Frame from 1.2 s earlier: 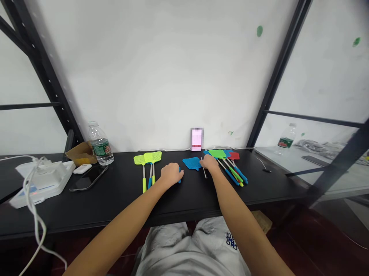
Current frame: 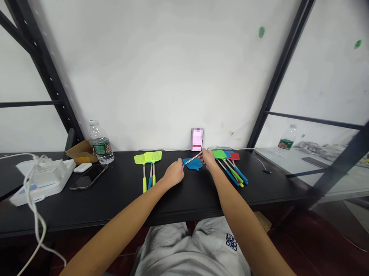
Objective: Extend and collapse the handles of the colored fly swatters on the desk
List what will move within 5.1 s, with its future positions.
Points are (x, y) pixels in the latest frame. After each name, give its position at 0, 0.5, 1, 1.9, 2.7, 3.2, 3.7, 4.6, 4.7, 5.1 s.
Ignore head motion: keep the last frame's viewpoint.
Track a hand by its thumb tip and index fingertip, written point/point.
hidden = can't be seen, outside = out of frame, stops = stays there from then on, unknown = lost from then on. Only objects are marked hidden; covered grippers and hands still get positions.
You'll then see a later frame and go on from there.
blue fly swatter head: (194, 164) (194, 164) (194, 164) (193, 163) (201, 143) (199, 146) (201, 146) (197, 143) (197, 143) (200, 144)
right hand: (202, 149)/(201, 154) (201, 148)/(200, 152) (190, 150)/(189, 160) (189, 167)/(199, 161) (201, 146)/(202, 150) (199, 147)/(200, 152) (198, 148)/(201, 152) (194, 147)/(196, 153) (194, 147)/(195, 155) (194, 147)/(191, 154)

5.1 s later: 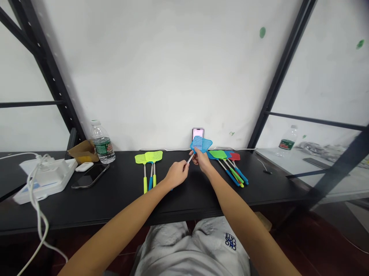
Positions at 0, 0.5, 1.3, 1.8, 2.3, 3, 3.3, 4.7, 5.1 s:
blue fly swatter head: (201, 144) (199, 149) (203, 141) (228, 137) (224, 143) (219, 151) (222, 152) stops
blue telescopic swatter handle: (187, 163) (187, 164) (188, 163) (203, 159) (218, 165) (237, 172) stops
lime green fly swatter head: (154, 156) (154, 156) (154, 156) (154, 156) (154, 156) (153, 155) (155, 155) (181, 153) (186, 155)
lime green telescopic swatter handle: (155, 176) (155, 176) (155, 176) (155, 176) (155, 176) (154, 174) hidden (167, 186) (172, 189)
left hand: (188, 165)/(187, 171) (187, 166)/(186, 172) (188, 167)/(186, 170) (188, 170)/(186, 171) (172, 167)/(168, 162) (171, 166)/(163, 163) (170, 166)/(162, 164) (177, 163)/(180, 162) (182, 166)/(184, 164)
right hand: (194, 147)/(191, 154) (191, 151)/(191, 158) (190, 149)/(189, 157) (212, 143)/(207, 150) unknown

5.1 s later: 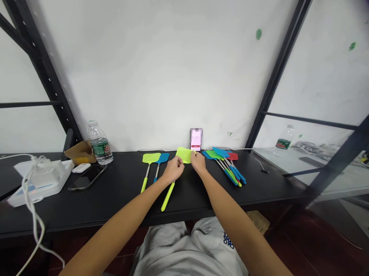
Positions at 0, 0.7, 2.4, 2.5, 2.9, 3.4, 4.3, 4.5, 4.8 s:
lime green fly swatter head: (184, 155) (187, 160) (190, 160) (190, 160) (190, 159) (192, 160) (193, 167) stops
left hand: (181, 166)/(182, 164) (184, 172)/(187, 171) (186, 173)/(188, 178) (186, 173)/(188, 178) (186, 173)/(188, 178) (187, 175)/(189, 180) (183, 165)/(186, 169) stops
right hand: (193, 151)/(192, 157) (193, 155)/(194, 157) (196, 152)/(196, 157) (196, 152)/(196, 157) (197, 151)/(196, 156) (202, 151)/(200, 156) (183, 155)/(186, 162) (179, 156)/(185, 163) (179, 156)/(185, 163)

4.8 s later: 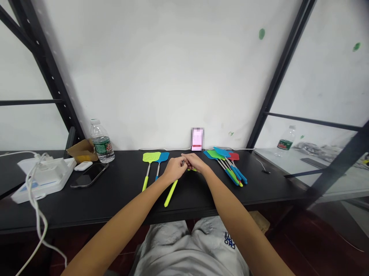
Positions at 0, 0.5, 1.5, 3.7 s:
lime green telescopic swatter handle: (174, 186) (174, 186) (181, 172) (180, 172)
left hand: (184, 164)/(188, 167) (185, 166)/(189, 166) (187, 167)/(188, 164) (184, 168)/(179, 166)
right hand: (180, 155)/(186, 162) (185, 163)/(187, 164) (189, 152)/(195, 155) (196, 150)/(195, 155)

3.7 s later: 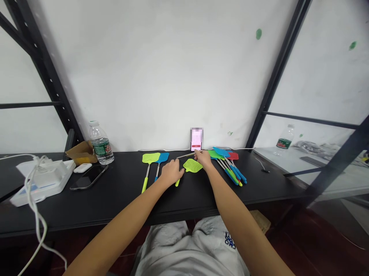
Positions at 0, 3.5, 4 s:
lime green telescopic swatter handle: (179, 172) (183, 165) (181, 165)
right hand: (195, 150)/(194, 155) (200, 149)/(202, 152) (199, 151)/(203, 152)

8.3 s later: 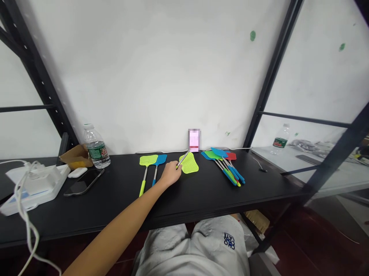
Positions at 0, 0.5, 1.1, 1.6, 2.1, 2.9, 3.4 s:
lime green fly swatter head: (189, 163) (186, 158) (182, 151) (204, 145) (200, 144) (197, 149) (196, 146)

